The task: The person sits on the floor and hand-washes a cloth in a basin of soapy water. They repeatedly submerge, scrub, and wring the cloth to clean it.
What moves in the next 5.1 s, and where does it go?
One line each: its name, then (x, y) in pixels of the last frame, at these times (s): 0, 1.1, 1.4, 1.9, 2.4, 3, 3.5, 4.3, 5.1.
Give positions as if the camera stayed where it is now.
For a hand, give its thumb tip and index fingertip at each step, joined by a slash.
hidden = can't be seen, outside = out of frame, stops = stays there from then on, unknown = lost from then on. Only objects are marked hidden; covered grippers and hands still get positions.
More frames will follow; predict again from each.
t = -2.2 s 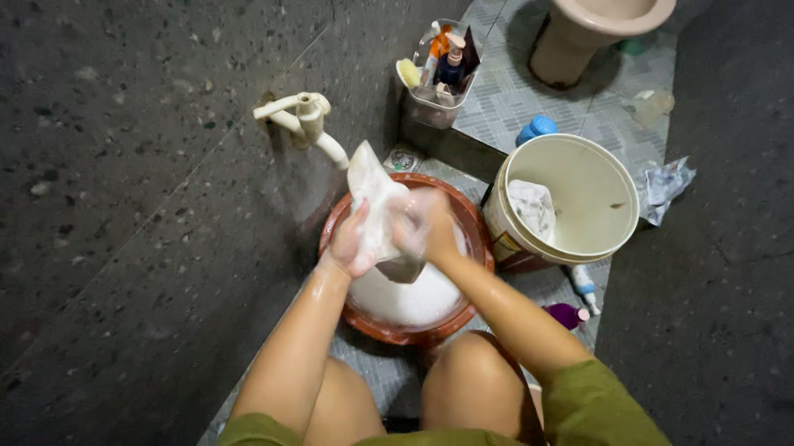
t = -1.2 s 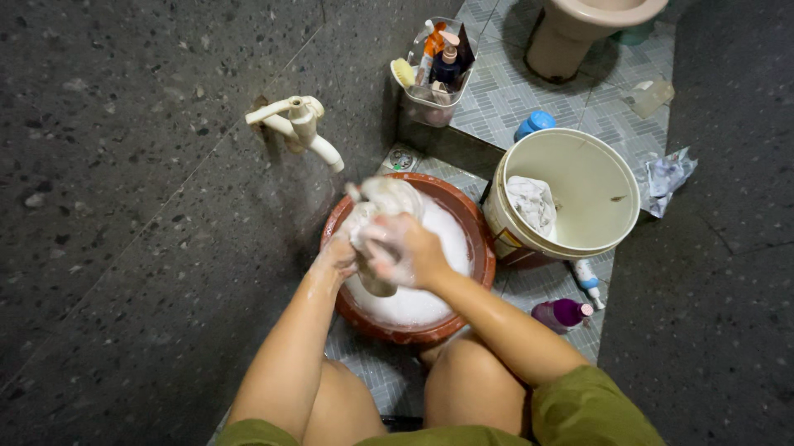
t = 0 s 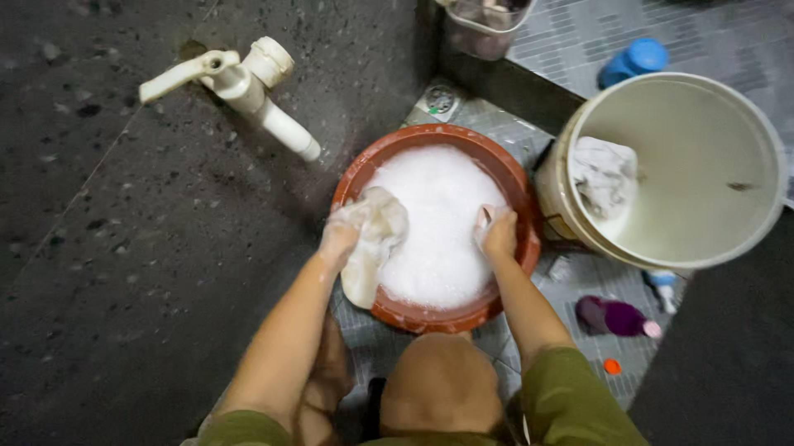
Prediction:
cream-colored soapy cloth: (373, 238) (374, 279) (365, 280) (375, 286) (365, 271) (367, 286) (387, 252) (419, 193) (403, 214)
small white scrub brush: (484, 225) (386, 248) (376, 253) (372, 269) (367, 250) (354, 271) (406, 229) (435, 238) (393, 282)
left hand: (365, 215)/(370, 207) (343, 269)/(349, 263) (336, 268)/(347, 262) (351, 273)/(363, 273) (341, 269)/(354, 261) (345, 248)/(361, 245) (372, 214)/(400, 216) (388, 169)/(429, 173) (356, 170)/(415, 171)
right hand: (478, 223)/(498, 211) (370, 245)/(372, 233) (363, 258)/(364, 246) (357, 271)/(357, 259) (344, 255)/(346, 245) (333, 272)/(334, 261) (374, 238)/(377, 223) (406, 231)/(411, 212) (404, 239)/(403, 218)

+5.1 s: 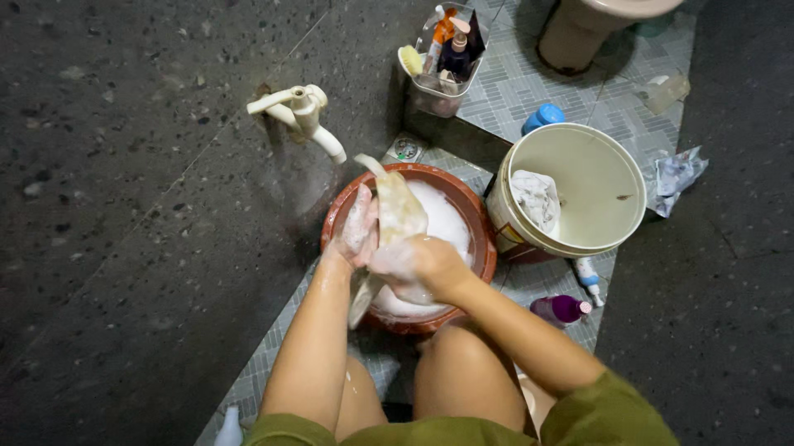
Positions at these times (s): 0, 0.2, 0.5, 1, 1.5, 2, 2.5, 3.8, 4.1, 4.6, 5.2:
cream-colored soapy cloth: (397, 221) (393, 248) (383, 252) (386, 256) (392, 233) (373, 253) (386, 237) (397, 220) (387, 213) (394, 205) (388, 209)
small white scrub brush: (397, 266) (402, 202) (397, 219) (406, 231) (449, 203) (415, 237) (452, 248) (421, 241) (401, 221) (410, 240) (431, 239)
left hand: (361, 186)/(403, 188) (354, 190)/(390, 188) (342, 198)/(393, 195) (349, 192)/(404, 190) (357, 187)/(397, 198) (372, 220)/(371, 214) (374, 227)/(378, 219) (385, 208)/(390, 200) (378, 205)/(387, 198) (377, 195)/(386, 189) (368, 197)/(374, 188)
right hand: (404, 231)/(401, 217) (395, 208)/(389, 195) (390, 222)/(385, 216) (413, 233)/(396, 214) (457, 198)/(456, 177) (412, 235)/(409, 227) (446, 238)/(453, 241) (403, 233)/(397, 227) (385, 214)/(380, 206) (391, 224)/(386, 215) (424, 225)/(417, 219)

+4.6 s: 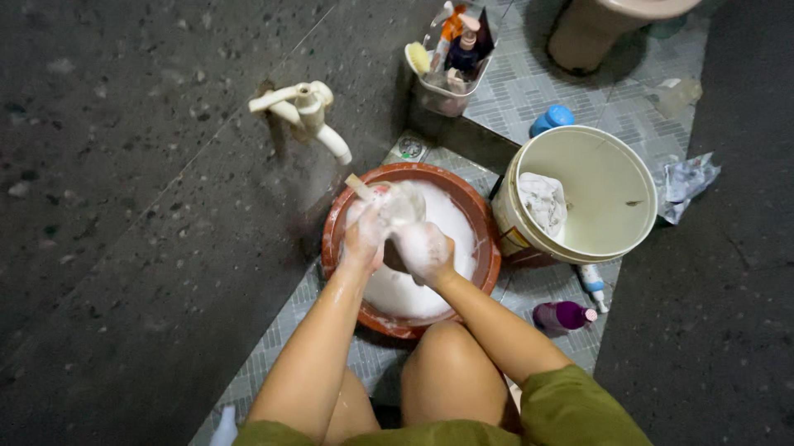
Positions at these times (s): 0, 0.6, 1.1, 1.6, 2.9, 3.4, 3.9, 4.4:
cream-colored soapy cloth: (396, 211) (390, 215) (382, 238) (385, 236) (376, 219) (376, 219) (382, 234) (382, 213)
small white scrub brush: (412, 248) (434, 246) (401, 263) (415, 224) (416, 203) (377, 278) (410, 214) (386, 258)
left hand: (378, 201)/(387, 194) (369, 202)/(374, 193) (387, 217)/(399, 219) (375, 209)/(395, 209) (348, 192)/(383, 185) (342, 189)/(372, 181) (363, 193)/(387, 188) (374, 197)/(393, 194)
right hand: (392, 232)/(387, 222) (426, 231)/(419, 225) (387, 257)/(382, 244) (397, 212)/(396, 200) (396, 197)/(397, 181) (359, 254)/(357, 235) (388, 204)/(392, 186) (366, 244)/(365, 224)

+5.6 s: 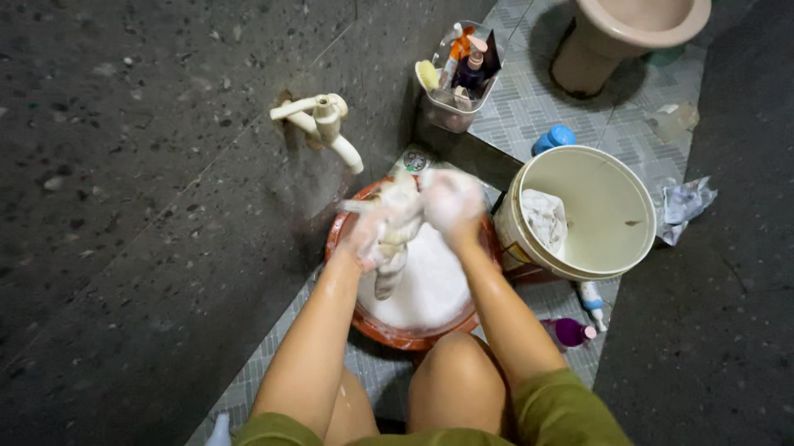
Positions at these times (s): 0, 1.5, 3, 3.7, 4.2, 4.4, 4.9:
cream-colored soapy cloth: (393, 227) (394, 222) (382, 226) (377, 212) (381, 263) (368, 263) (396, 275)
small white scrub brush: (438, 198) (382, 254) (397, 211) (384, 212) (461, 237) (440, 208) (410, 221)
left hand: (404, 219)/(421, 216) (354, 186)/(393, 194) (361, 180)/(373, 162) (358, 182)/(369, 164) (394, 206)/(397, 200) (391, 207)/(403, 197) (376, 207)/(387, 240)
right hand: (431, 188)/(438, 172) (360, 236)/(363, 231) (385, 206)/(381, 206) (365, 192)/(360, 193) (463, 234)/(463, 242) (432, 230)/(431, 216) (403, 245)/(400, 222)

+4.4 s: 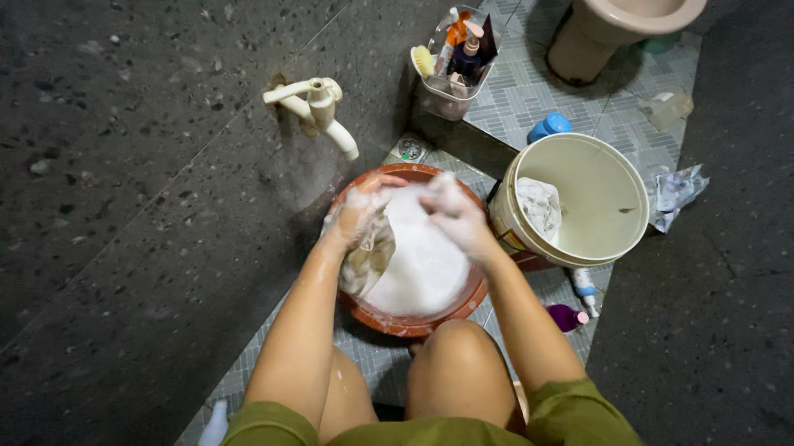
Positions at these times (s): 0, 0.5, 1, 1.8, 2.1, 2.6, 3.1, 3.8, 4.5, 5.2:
cream-colored soapy cloth: (366, 254) (394, 265) (398, 260) (412, 200) (393, 194) (387, 202) (391, 213) (394, 208) stops
small white scrub brush: (438, 198) (408, 210) (435, 178) (426, 234) (411, 193) (449, 231) (441, 224) (428, 224) (449, 218) (423, 218)
left hand: (388, 197)/(400, 187) (373, 198)/(384, 231) (403, 248)/(424, 220) (414, 230)/(408, 171) (408, 202)/(402, 165) (375, 184)/(390, 181) (399, 211)/(393, 194) (386, 191)/(392, 188) (406, 197)/(423, 196) (397, 199)/(419, 193)
right hand: (430, 220)/(429, 206) (401, 235)/(398, 212) (439, 174)/(444, 169) (409, 207)/(427, 198) (403, 175)/(421, 164) (455, 218)/(450, 214) (450, 204)/(453, 218) (435, 207)/(430, 218) (448, 203)/(446, 210) (420, 197)/(423, 203)

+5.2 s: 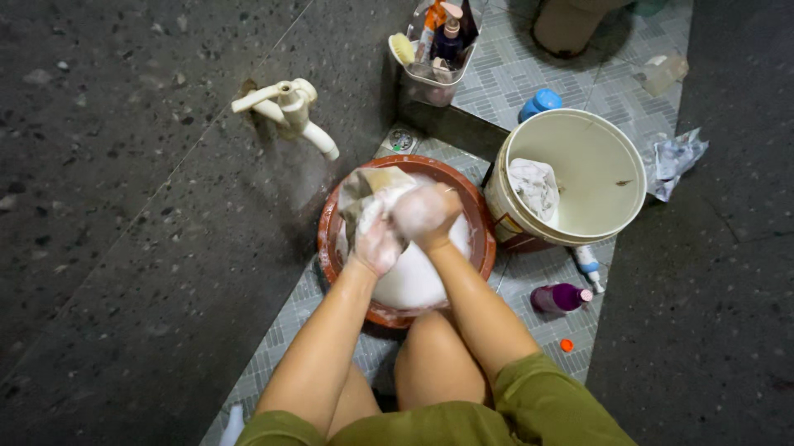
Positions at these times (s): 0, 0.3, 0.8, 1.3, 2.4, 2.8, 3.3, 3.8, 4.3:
cream-colored soapy cloth: (376, 202) (368, 200) (376, 219) (383, 248) (378, 247) (382, 246) (369, 223) (367, 235) (392, 236)
small white scrub brush: (411, 214) (387, 234) (434, 195) (396, 226) (394, 217) (405, 204) (396, 233) (392, 246) (426, 193)
left hand: (379, 199)/(401, 190) (378, 196)/(390, 187) (364, 199)/(366, 192) (370, 207)/(381, 201) (377, 211)/(385, 198) (383, 216)/(389, 200) (383, 224)/(391, 206) (381, 239)/(392, 219) (388, 244)/(400, 221)
right hand: (405, 193)/(409, 199) (376, 216)/(383, 221) (435, 193)/(442, 195) (383, 218)/(391, 217) (381, 202)/(390, 201) (389, 188)/(399, 188) (378, 220)/(388, 217) (373, 232)/(383, 228) (415, 176)/(420, 181)

